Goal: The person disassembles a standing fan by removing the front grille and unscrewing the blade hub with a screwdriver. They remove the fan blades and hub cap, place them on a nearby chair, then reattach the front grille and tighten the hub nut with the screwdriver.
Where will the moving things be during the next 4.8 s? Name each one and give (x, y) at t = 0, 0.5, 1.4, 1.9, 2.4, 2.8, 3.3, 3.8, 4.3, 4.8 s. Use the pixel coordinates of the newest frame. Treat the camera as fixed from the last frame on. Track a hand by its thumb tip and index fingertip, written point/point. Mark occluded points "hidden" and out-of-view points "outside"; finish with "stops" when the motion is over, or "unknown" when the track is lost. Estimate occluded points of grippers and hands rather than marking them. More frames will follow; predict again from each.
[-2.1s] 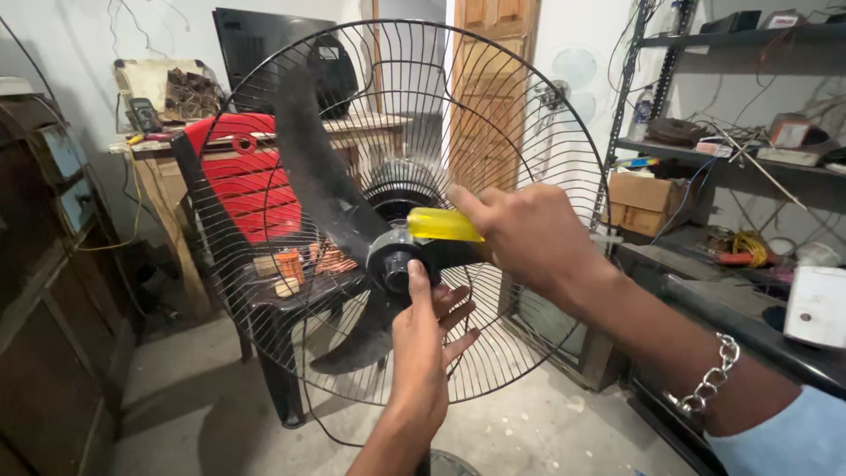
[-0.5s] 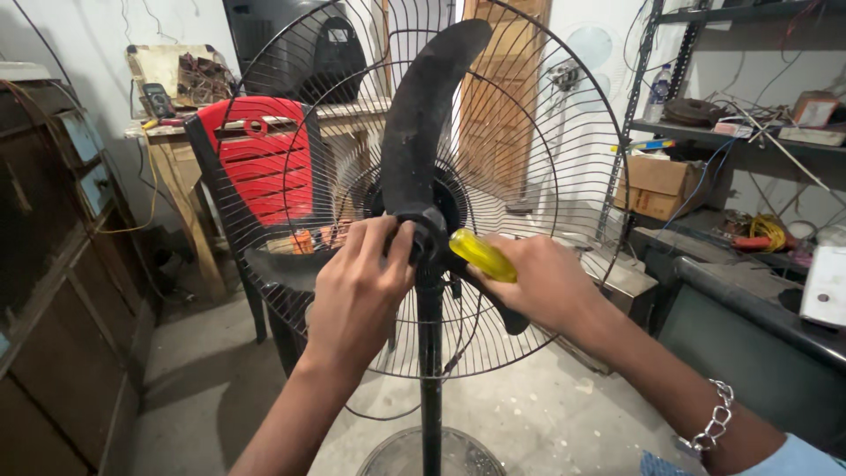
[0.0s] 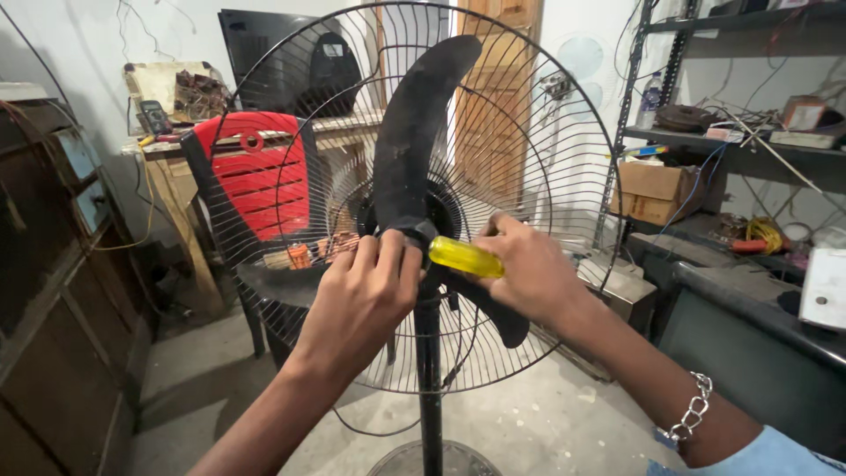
yellow-handled screwdriver: (492, 264) (480, 274) (481, 271) (488, 261) (489, 259) (489, 257) (485, 267) (492, 268) (490, 258) (475, 264)
black round hub cap: (410, 257) (403, 262) (400, 264) (405, 253) (404, 255) (403, 253) (408, 250) (420, 242) (407, 240) (387, 238)
black three-blade fan propeller: (411, 245) (405, 247) (405, 248) (407, 240) (408, 240) (406, 237) (410, 237) (416, 232) (406, 230) (391, 227)
left hand: (408, 272)/(398, 255) (420, 278)/(379, 270) (420, 278)/(378, 279) (423, 263)/(383, 275) (426, 261)/(384, 272) (426, 257)/(382, 272) (424, 266)/(383, 263) (432, 266)/(384, 261) (422, 239)/(384, 264) (396, 229)/(374, 256)
right hand: (474, 275)/(472, 250) (469, 286)/(454, 261) (479, 283)/(459, 257) (486, 274)/(463, 240) (481, 269)/(464, 243) (482, 266)/(464, 239) (479, 282)/(460, 256) (478, 273)/(468, 260) (462, 270)/(463, 252) (455, 271)/(454, 262)

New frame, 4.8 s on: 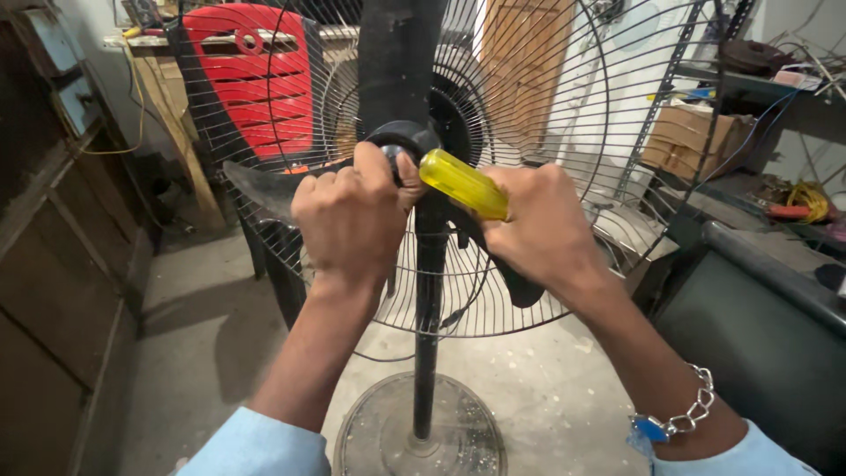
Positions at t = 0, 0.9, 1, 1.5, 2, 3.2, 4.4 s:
yellow-handled screwdriver: (494, 201) (478, 198) (478, 203) (492, 214) (509, 222) (357, 344) outside
left hand: (404, 150)/(375, 180) (390, 146)/(364, 183) (395, 152)/(363, 186) (388, 216)/(423, 155) (405, 204)/(400, 154) (300, 344)/(299, 335) outside
right hand: (471, 207)/(469, 196) (466, 208)/(463, 194) (472, 221)/(459, 200) (483, 227)/(461, 212) (468, 221)/(497, 227) (377, 365)/(376, 340) outside

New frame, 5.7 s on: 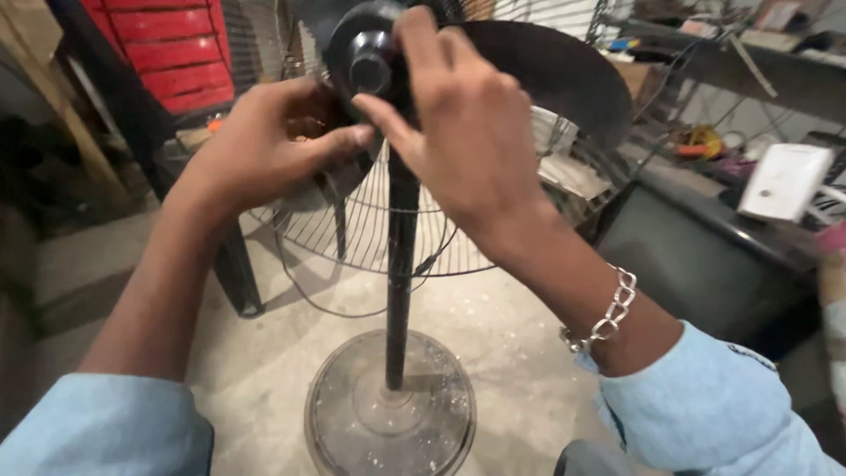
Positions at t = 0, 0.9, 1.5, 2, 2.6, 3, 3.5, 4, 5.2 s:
black round hub cap: (371, 67) (351, 77) (372, 74) (371, 70) (365, 67) (360, 64) (366, 85) (366, 75) (368, 87)
black three-blade fan propeller: (374, 50) (361, 71) (381, 78) (372, 76) (365, 85) (358, 83) (366, 89) stops
left hand: (361, 141)/(348, 114) outside/(364, 54) (320, 1)/(373, 57) (297, 27)/(355, 87) (288, 43)/(357, 80) (279, 52)/(342, 89) (298, 39)/(348, 97) (307, 33)/(343, 106) (310, 31)/(353, 102)
right hand: (369, 98)/(410, 32) (349, 110)/(411, 71) (358, 87)/(431, 89) (333, 63)/(407, 116) (383, 127)/(376, 98) (360, 109)/(378, 97) (340, 106)/(384, 82) (395, 113)/(362, 64) (374, 158)/(401, 73)

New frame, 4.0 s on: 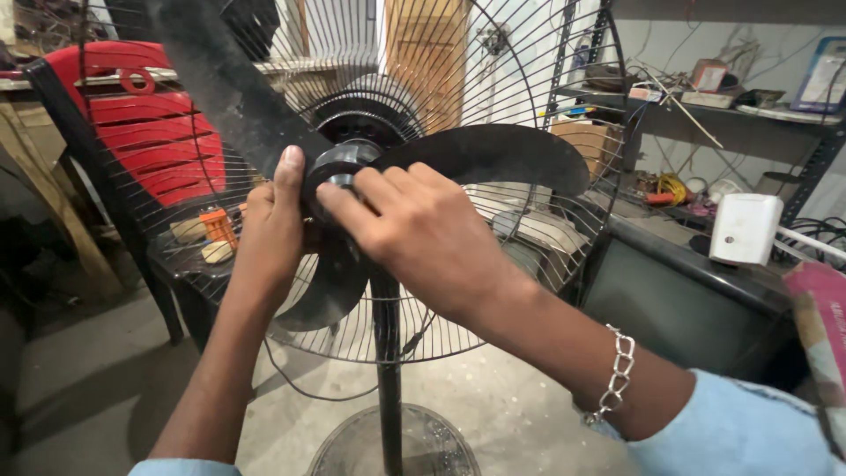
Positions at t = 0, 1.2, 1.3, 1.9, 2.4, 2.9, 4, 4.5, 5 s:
right hand: (366, 222)/(334, 186) (350, 261)/(368, 190) (349, 267)/(365, 194) (338, 236)/(339, 176) (339, 218)/(334, 188) (338, 233)/(327, 198) (332, 206)/(362, 171) (346, 215)/(354, 177) (350, 214)/(321, 166)

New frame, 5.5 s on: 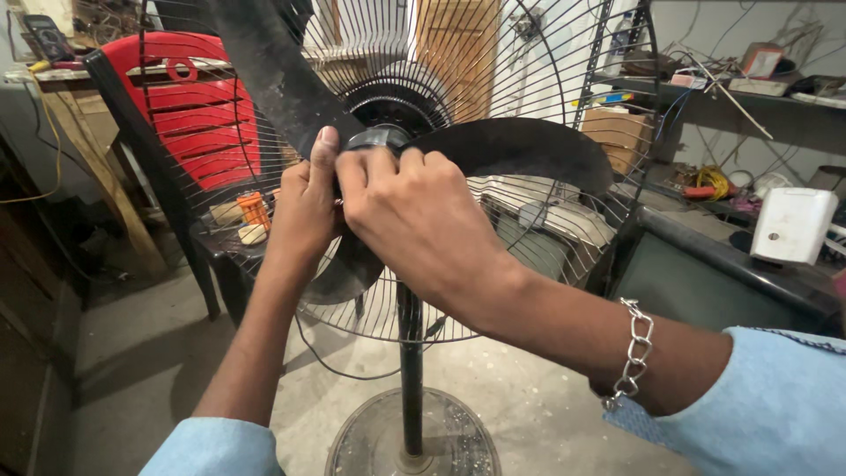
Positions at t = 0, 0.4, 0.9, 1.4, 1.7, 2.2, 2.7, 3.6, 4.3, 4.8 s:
black round hub cap: hidden hidden hidden hidden hidden (363, 180) (370, 182) (364, 178) (355, 224) (363, 262)
left hand: (324, 135)/(354, 185) (325, 135)/(354, 188) (325, 136)/(345, 195) (322, 134)/(352, 191) (318, 142)/(360, 181) (325, 155)/(325, 169) (383, 197)/(352, 181) (372, 196)/(343, 147) (362, 261)/(352, 189) (357, 270)/(365, 244)
right hand: (383, 195)/(373, 167) (375, 193)/(372, 170) (368, 212)/(367, 178) (347, 205)/(363, 181) (374, 208)/(358, 170) (349, 205)/(375, 183) (378, 230)/(386, 177) (414, 188)/(417, 149) (393, 232)/(389, 204) (374, 304)/(361, 252)

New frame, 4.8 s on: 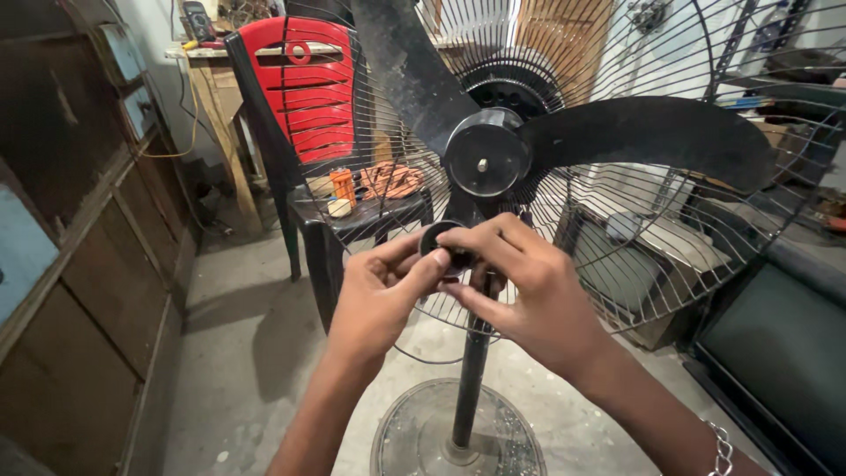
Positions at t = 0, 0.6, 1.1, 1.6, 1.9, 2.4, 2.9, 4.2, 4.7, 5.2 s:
black round hub cap: (447, 247) (448, 242) (389, 210) outside outside outside outside (400, 199) (387, 231) (392, 169)
left hand: (440, 254)/(449, 230) (426, 237)/(443, 233) (351, 192)/(366, 225) outside outside outside outside unknown
right hand: (452, 290)/(448, 237) (445, 269)/(448, 226) (368, 217)/(375, 161) outside outside outside outside (399, 214)/(398, 204) (382, 245)/(386, 235) (375, 202)/(371, 205)

